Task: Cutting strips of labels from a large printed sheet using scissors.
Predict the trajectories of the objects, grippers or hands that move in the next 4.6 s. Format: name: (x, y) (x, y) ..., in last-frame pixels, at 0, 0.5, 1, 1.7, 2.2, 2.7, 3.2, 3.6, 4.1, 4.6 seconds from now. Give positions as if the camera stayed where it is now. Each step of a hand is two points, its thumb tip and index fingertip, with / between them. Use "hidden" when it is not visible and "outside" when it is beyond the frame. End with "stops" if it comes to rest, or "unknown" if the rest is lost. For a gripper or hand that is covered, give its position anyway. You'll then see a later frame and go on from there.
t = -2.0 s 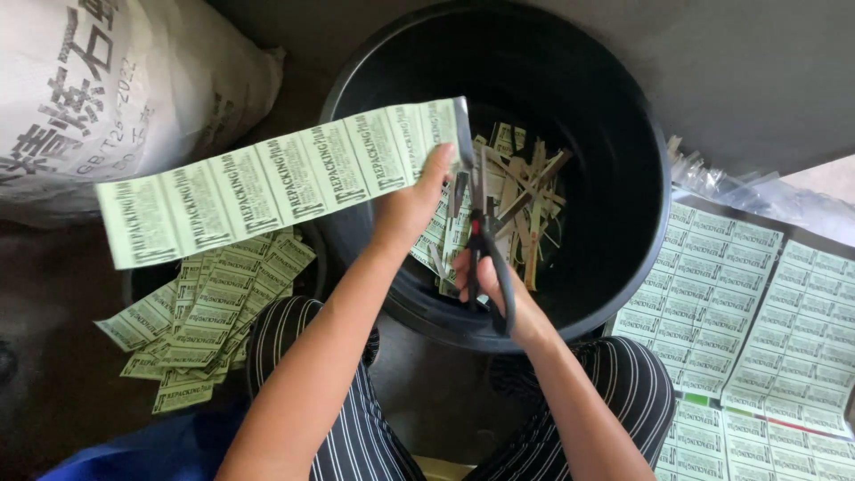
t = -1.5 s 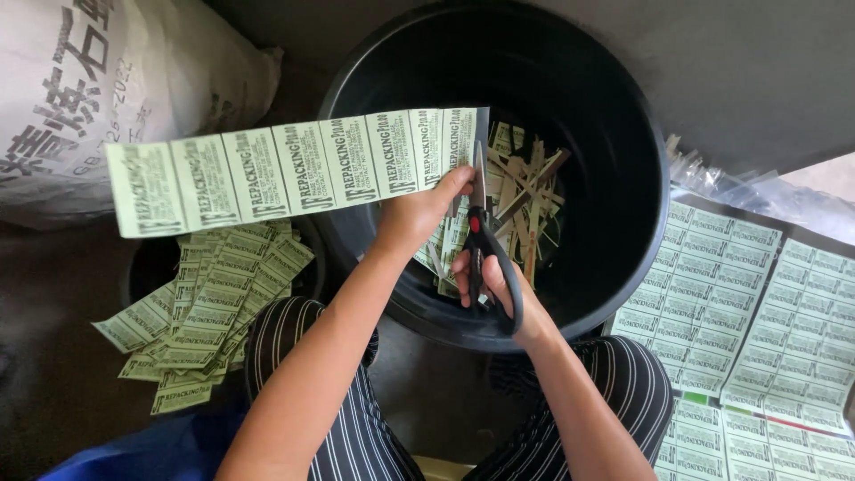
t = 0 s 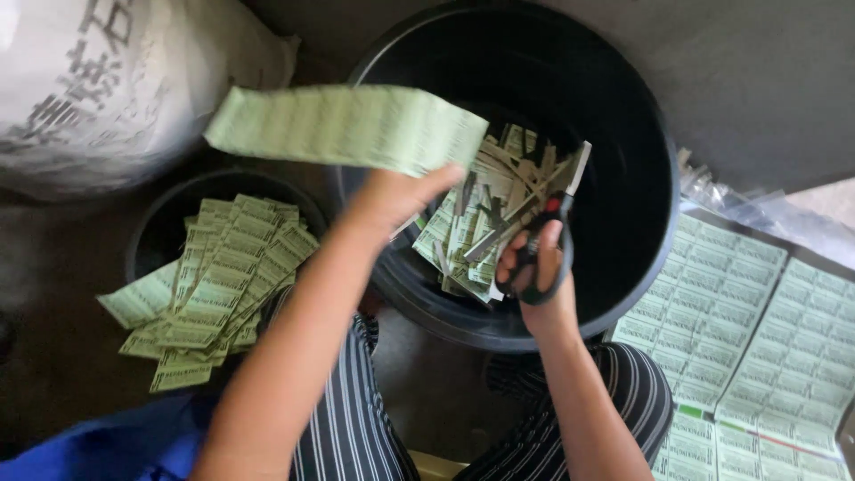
black scissors with red pivot: (553, 216) (541, 216) (582, 213) (652, 213) (626, 211) (612, 218) (618, 218) (611, 217) (634, 211) (633, 226)
green label strip: (350, 128) (241, 252) (241, 258) (242, 269) stops
green label strip: hidden hidden hidden hidden (468, 109) (495, 93) (479, 92) (476, 91) (474, 127) (468, 188)
left hand: (473, 172)/(433, 123) (221, 331)/(199, 317) (286, 170)/(278, 150) (451, 235)/(443, 226) (441, 129)/(431, 121) (514, 172)/(494, 156) (477, 167)/(475, 151) (476, 163)/(475, 149) (421, 183)/(431, 167) (471, 173)/(482, 165)
right hand: (556, 222)/(514, 246) (539, 225)/(511, 251) (585, 216)/(544, 239) (641, 227)/(597, 241) (594, 220)/(575, 240) (550, 231)/(564, 234) (547, 233)/(567, 231) (543, 238)/(563, 238) (565, 218)/(574, 220) (576, 224)/(587, 231)

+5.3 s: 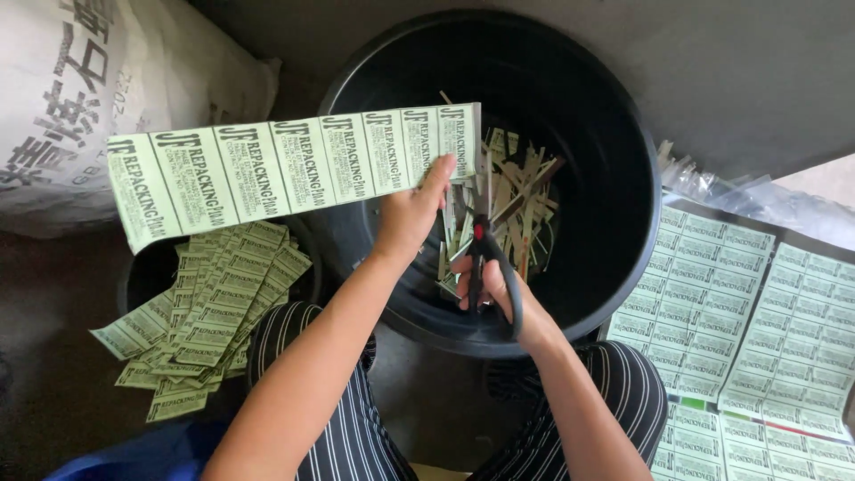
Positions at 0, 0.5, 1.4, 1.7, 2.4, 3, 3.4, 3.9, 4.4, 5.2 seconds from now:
black scissors with red pivot: (482, 240) (485, 235) (504, 228) (542, 218) (560, 212) (627, 213) (615, 209) (575, 210) (635, 203) (672, 208)
green label strip: (301, 164) (309, 159) (354, 156) (229, 110) (224, 219) (221, 294) stops
green label strip: hidden hidden hidden hidden hidden (472, 237) (459, 185) (434, 94) (550, 154) (541, 224)
left hand: (447, 172)/(443, 181) (456, 172)/(451, 184) (478, 205)/(471, 226) (379, 183)/(344, 145) (266, 222)/(251, 203) (469, 272)/(456, 255) (432, 208)/(430, 189) (389, 151)/(377, 138) (457, 231)/(455, 212) (441, 254)/(447, 240)
right hand: (491, 260)/(457, 267) (497, 255)/(461, 270) (507, 236)/(474, 265) (545, 230)/(505, 252) (563, 223)/(522, 244) (620, 226)/(573, 240) (605, 220)/(565, 240) (533, 231)/(524, 249) (569, 206)/(568, 210) (600, 173)/(618, 194)

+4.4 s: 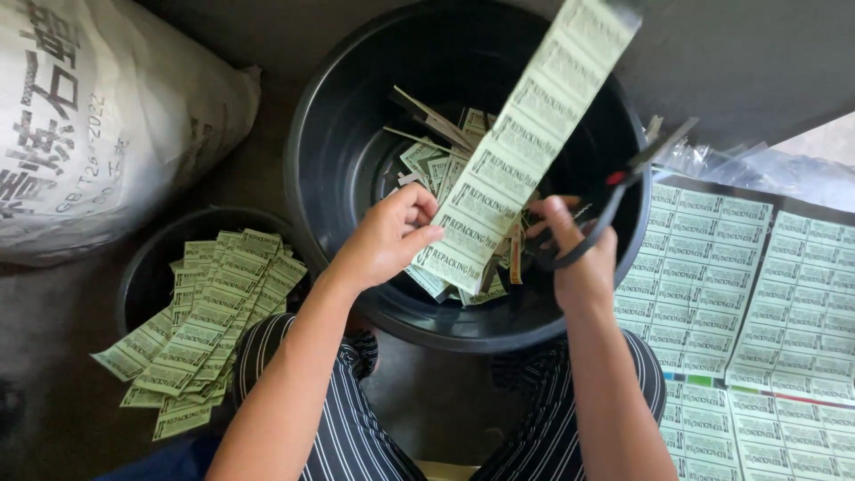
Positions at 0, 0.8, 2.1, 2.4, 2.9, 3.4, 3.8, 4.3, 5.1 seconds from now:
black scissors with red pivot: (615, 187) (649, 191) (499, 219) (458, 244) (459, 241) (461, 237) (470, 229) (493, 216) (560, 203)
green label strip: (524, 144) (518, 218) (307, 176) (227, 169) (251, 171) (263, 169) (300, 163) (311, 164) (419, 138)
left hand: (437, 231)/(434, 212) (421, 257)/(426, 242) (442, 168)/(415, 148) (393, 155)/(381, 138) (396, 155)/(389, 142) (398, 151)/(395, 145) (415, 157)/(408, 152) (430, 191)/(410, 176) (452, 252)/(455, 235)
right hand: (547, 196)/(548, 199) (572, 161)/(595, 180) (487, 237)/(459, 242) (467, 262)/(432, 279) (468, 262)/(438, 283) (462, 256)/(449, 289) (473, 247)/(454, 280) (490, 230)/(463, 261) (492, 227)/(506, 219)

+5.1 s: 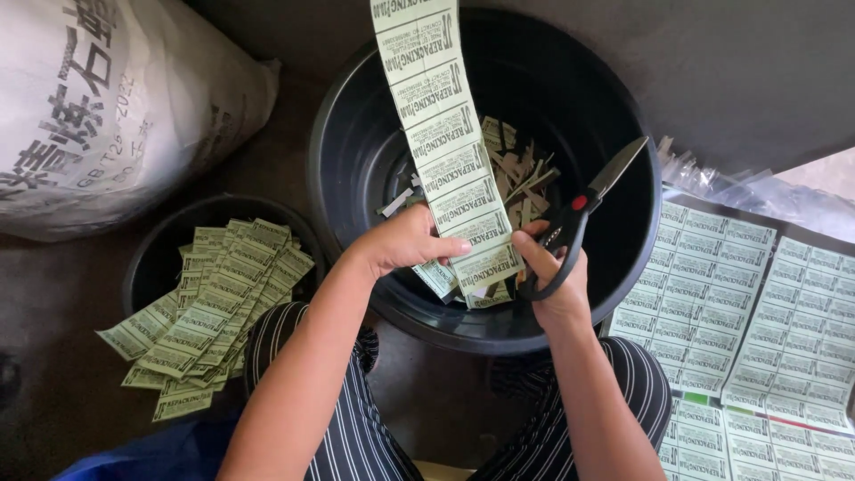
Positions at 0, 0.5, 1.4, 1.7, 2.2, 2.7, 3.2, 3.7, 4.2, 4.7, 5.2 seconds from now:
black scissors with red pivot: (577, 212) (554, 220) (533, 224) (540, 221) (492, 236) (576, 211) (612, 215) (611, 221) (613, 214) (672, 216) (668, 213)
green label strip: (445, 140) (445, 161) (431, 143) (272, 139) (304, 171) (425, 260) (432, 309) (181, 280) (212, 288) stops
green label strip: hidden hidden hidden hidden hidden hidden hidden hidden hidden (469, 211) (425, 136)
left hand: (469, 252)/(472, 237) (482, 218)/(482, 209) (458, 183)/(446, 173) (315, 153)/(294, 128) (342, 170)/(323, 162) (440, 280)/(426, 259) (440, 329)/(440, 308) (184, 296)/(148, 293) (328, 144)/(317, 120) (455, 227)/(449, 220) (410, 147)/(423, 153)
right hand: (510, 231)/(523, 225) (489, 243)/(508, 238) (486, 252)/(492, 259) (496, 238)/(493, 257) (486, 246)/(462, 266) (531, 219)/(526, 232) (551, 221)/(558, 222) (566, 222)/(559, 230) (569, 219)/(559, 226) (624, 222)/(611, 218) (590, 223)/(606, 222)

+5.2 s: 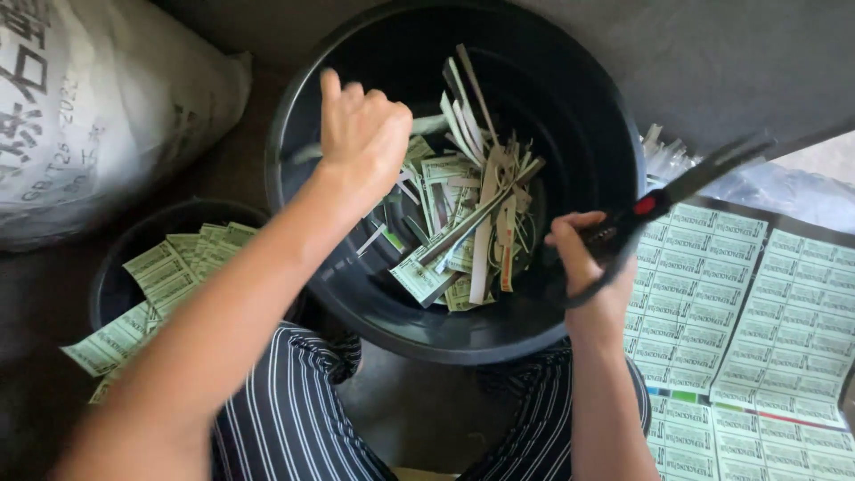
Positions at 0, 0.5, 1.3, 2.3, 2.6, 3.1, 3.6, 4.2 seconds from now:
black scissors with red pivot: (641, 214) (548, 215) (442, 253) (429, 261) (429, 262) (443, 252) (456, 250) (478, 231)
green label strip: (387, 134) (473, 183) (324, 72) (351, 73) (351, 75) (375, 89) (400, 99) (438, 121)
left hand: (371, 146)/(387, 152) (487, 121)/(494, 70) (324, 105)/(317, 106) (352, 117)/(344, 120) (352, 115)/(344, 118) (384, 130)/(373, 134) (409, 134)/(399, 137) (439, 164)/(431, 165)
right hand: (561, 225)/(577, 224) (477, 244)/(484, 223) (454, 290)/(423, 285) (450, 294)/(418, 299) (449, 290)/(422, 301) (454, 274)/(427, 294) (463, 268)/(441, 293) (478, 247)/(455, 276)

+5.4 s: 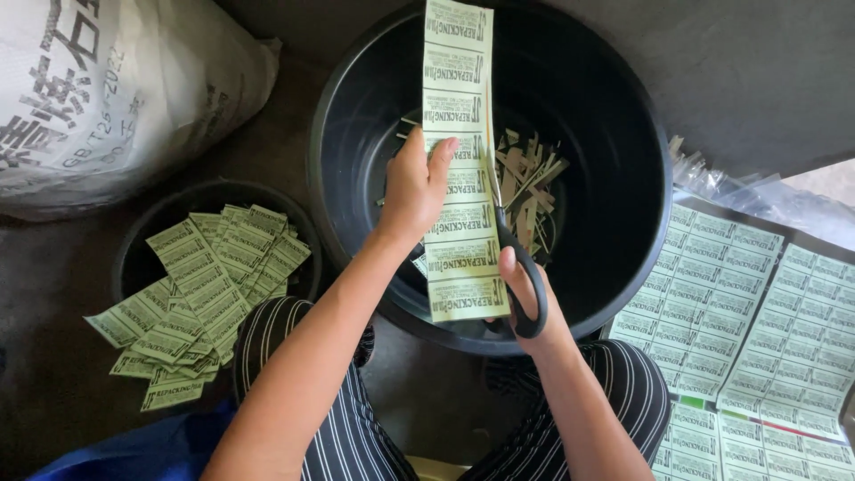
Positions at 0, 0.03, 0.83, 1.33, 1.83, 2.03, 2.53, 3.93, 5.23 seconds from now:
black scissors with red pivot: (504, 227) (503, 227) (521, 210) (531, 204) (555, 198) (557, 197) (545, 203) (634, 204) (493, 245)
green label strip: (460, 163) (460, 166) (481, 202) (486, 214) (496, 237) (496, 240) (411, 144) (203, 294) (203, 294)
left hand: (460, 132)/(452, 135) (460, 132)/(453, 136) (492, 171)/(481, 174) (494, 182)/(494, 188) (514, 206)/(509, 214) (520, 209)/(515, 223) (406, 114)/(403, 115) (447, 188)/(437, 171) (451, 155)/(449, 116)
right hand: (501, 242)/(465, 269) (502, 241)/(466, 268) (515, 219)/(489, 255) (527, 209)/(500, 248) (542, 202)/(509, 234) (552, 202)/(515, 237) (540, 221)/(515, 238) (585, 223)/(581, 234) (505, 271)/(470, 274)

